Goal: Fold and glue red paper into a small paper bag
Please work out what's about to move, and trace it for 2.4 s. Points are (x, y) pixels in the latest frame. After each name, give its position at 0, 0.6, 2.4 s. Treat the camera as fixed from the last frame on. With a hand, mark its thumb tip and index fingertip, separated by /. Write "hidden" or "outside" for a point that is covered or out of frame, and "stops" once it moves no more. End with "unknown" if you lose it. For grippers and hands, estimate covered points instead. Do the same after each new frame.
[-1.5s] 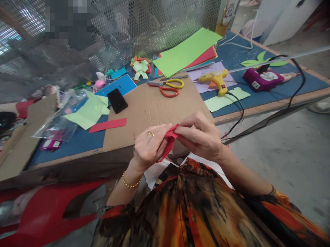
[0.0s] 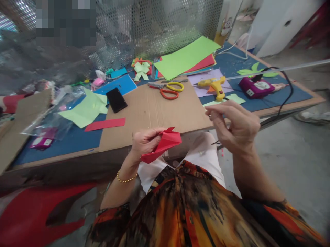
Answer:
folded red paper bag: (165, 143) (163, 145) (156, 142)
left hand: (164, 136)/(168, 133) (162, 135)/(170, 129) (153, 134)/(160, 128)
right hand: (208, 114)/(199, 112) (171, 150)/(167, 139) (209, 84)/(215, 91)

